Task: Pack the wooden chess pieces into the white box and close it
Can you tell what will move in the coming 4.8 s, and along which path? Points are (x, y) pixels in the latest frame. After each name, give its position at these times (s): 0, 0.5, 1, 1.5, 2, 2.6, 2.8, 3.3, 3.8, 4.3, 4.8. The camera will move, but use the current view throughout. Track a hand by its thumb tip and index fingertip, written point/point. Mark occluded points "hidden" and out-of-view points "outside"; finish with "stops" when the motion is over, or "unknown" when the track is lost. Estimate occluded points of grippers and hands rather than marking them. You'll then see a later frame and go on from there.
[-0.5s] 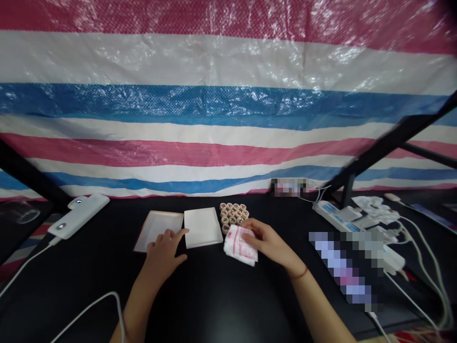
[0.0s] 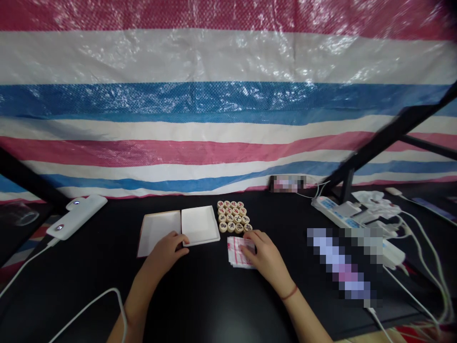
left hand: (185, 249)/(188, 247) (189, 241)/(189, 244) (190, 237)/(190, 241) (201, 254)/(201, 261) (201, 251)/(198, 261) (202, 252)/(198, 261) (202, 252)/(198, 262) (202, 252)/(199, 262) (202, 252)/(199, 262) (202, 252)/(199, 262) (197, 239)/(202, 233)
right hand: (245, 244)/(243, 241) (237, 252)/(235, 244) (231, 247)/(228, 244) (205, 245)/(206, 248) (206, 243)/(208, 247) (206, 244)/(208, 249) (206, 243)/(208, 248) (206, 244)/(208, 248) (206, 244)/(208, 249) (206, 245)/(208, 250) (250, 265)/(239, 247)

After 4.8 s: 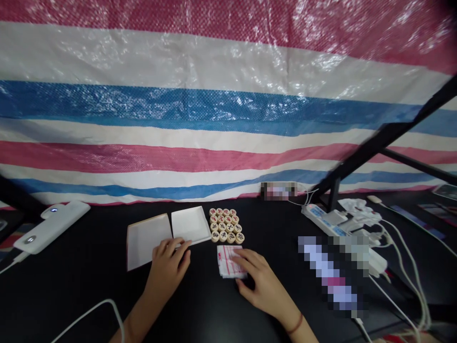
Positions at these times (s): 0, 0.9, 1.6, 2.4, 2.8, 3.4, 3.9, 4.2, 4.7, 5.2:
white box: (191, 227) (189, 240) (191, 242) (192, 244) (190, 243) (188, 247) (189, 250) (191, 252) (193, 256) (197, 260)
folded paper chessboard: (231, 261) (188, 249) (187, 248) (200, 270) stops
pair of wooden chess pieces: (212, 212) (212, 212) (212, 212) (208, 209) (194, 230) (196, 237) (179, 238) (187, 237) (190, 237) (191, 238)
left hand: (186, 251)/(192, 244) (171, 246)/(172, 236) (169, 250)/(173, 239) (177, 249)/(168, 235) (193, 258)/(193, 246) (193, 271)/(200, 260) (172, 232)/(178, 224) (182, 237)/(182, 232) (182, 242)/(183, 230) (186, 243)/(188, 231)
right hand: (241, 278)/(230, 260) (201, 254)/(194, 254) (197, 230)/(195, 221) (207, 208)/(207, 202) (192, 232)/(190, 220) (192, 242)/(188, 233) (183, 245)/(177, 244) (190, 241)/(185, 231) (196, 239)/(189, 233) (197, 242)/(190, 230)

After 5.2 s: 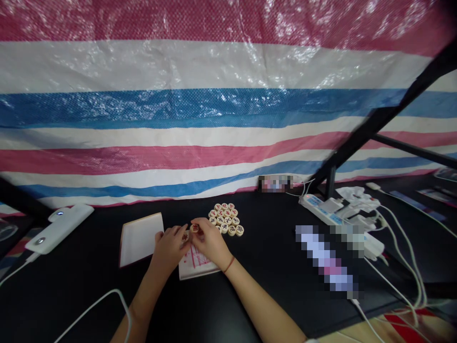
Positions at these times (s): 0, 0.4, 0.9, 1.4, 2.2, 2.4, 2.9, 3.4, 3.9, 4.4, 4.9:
pair of wooden chess pieces: (190, 232) (182, 239) (183, 239) hidden hidden hidden hidden hidden hidden hidden hidden
pair of wooden chess pieces: (218, 207) (218, 207) (215, 204) (215, 204) (194, 233) (194, 233) (194, 235) (192, 235) (192, 235) hidden hidden
pair of wooden chess pieces: (224, 206) (224, 206) (224, 206) (224, 206) (224, 206) (224, 206) (223, 205) (222, 205) (223, 204) (207, 212) (210, 222)
left hand: (186, 238)/(188, 226) (182, 241)/(186, 225) (183, 240)/(188, 230) (184, 238)/(189, 227) (191, 240)/(193, 228) (191, 239)/(193, 229) (193, 240)/(196, 227) (190, 239)/(196, 229) (191, 239)/(196, 229) (195, 238)/(194, 221) (198, 235)/(202, 230)
right hand: (196, 235)/(189, 224) (190, 241)/(182, 242) (214, 204)/(215, 202) (214, 206)/(215, 201) (198, 237)/(195, 233) (199, 237)/(192, 235) (212, 212)/(207, 208) (220, 207)/(221, 204) (220, 209)/(222, 204) (204, 209)/(206, 205) (206, 222)/(208, 219)

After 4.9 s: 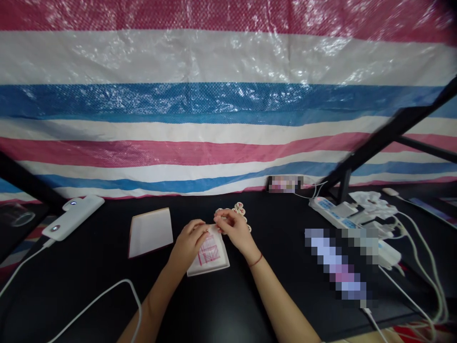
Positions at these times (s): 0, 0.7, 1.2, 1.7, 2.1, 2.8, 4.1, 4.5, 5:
pair of wooden chess pieces: (218, 219) (210, 230) (208, 230) (206, 231) (205, 231) (204, 230) hidden hidden hidden
pair of wooden chess pieces: (239, 206) (239, 206) (239, 206) (239, 206) (238, 203) (237, 198) (220, 215) (219, 220) (210, 231)
left hand: (205, 231)/(209, 227) (204, 234)/(208, 225) (204, 235)/(208, 225) (205, 235)/(208, 228) (203, 235)/(208, 226) (202, 235)/(207, 226) (211, 239)/(212, 238) (210, 233)/(212, 232) (205, 236)/(207, 224)
right hand: (214, 219)/(216, 216) (212, 235)/(209, 234) (212, 234)/(210, 233) (213, 235)/(205, 232) (233, 208)/(230, 207) (236, 198)/(238, 199) (219, 220)/(220, 213) (217, 224)/(217, 215) (213, 235)/(207, 230)

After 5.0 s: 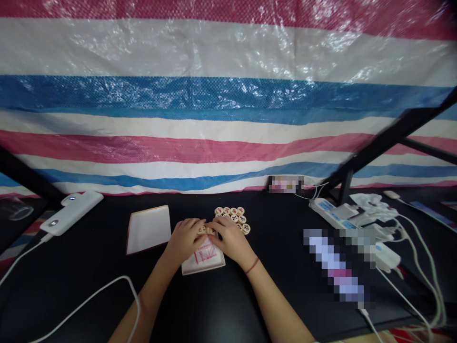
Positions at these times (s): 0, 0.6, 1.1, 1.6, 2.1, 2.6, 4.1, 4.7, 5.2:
pair of wooden chess pieces: (209, 230) (206, 228) (199, 230) (198, 230) (201, 229) (203, 227) (207, 227) stops
pair of wooden chess pieces: (218, 211) (218, 211) (218, 211) (218, 211) (218, 211) (218, 211) (215, 209) (215, 207) (201, 227)
left hand: (204, 235)/(206, 222) (202, 239)/(204, 223) (193, 240)/(194, 236) (194, 237)/(190, 234) (192, 237)/(192, 226) (184, 237)/(186, 231) (191, 234)/(193, 226) (194, 232)/(194, 219) (200, 234)/(204, 220)
right hand: (212, 233)/(206, 228) (214, 231)/(207, 224) (205, 236)/(198, 230) (204, 236)/(200, 229) (206, 234)/(201, 224) (201, 234)/(196, 227) (213, 209)/(214, 205) (214, 211)/(215, 208) (198, 229)/(201, 226)

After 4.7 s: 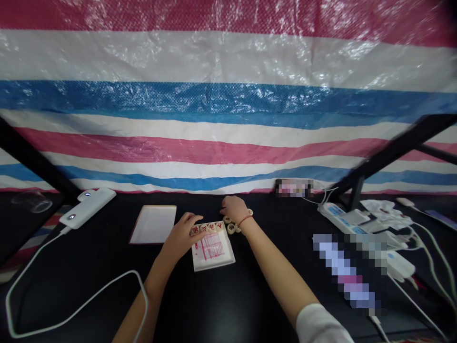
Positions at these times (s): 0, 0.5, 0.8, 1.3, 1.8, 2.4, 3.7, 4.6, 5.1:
pair of wooden chess pieces: (224, 208) (212, 226) (209, 231) (214, 232) (207, 231) (196, 231) (198, 238) stops
left hand: (203, 231)/(203, 218) (210, 232)/(215, 219) (207, 235)/(212, 224) (200, 236)/(204, 238) (192, 215)/(193, 217) (196, 224)/(195, 219) (199, 244)/(199, 241) (203, 234)/(205, 234) (202, 231)/(205, 228)
right hand: (223, 211)/(224, 208) (210, 228)/(212, 225) (211, 232)/(213, 230) (218, 226)/(219, 227) (212, 236)/(212, 232) (199, 247)/(197, 251) (205, 246)/(204, 245) (230, 210)/(231, 207) (227, 209)/(229, 206)

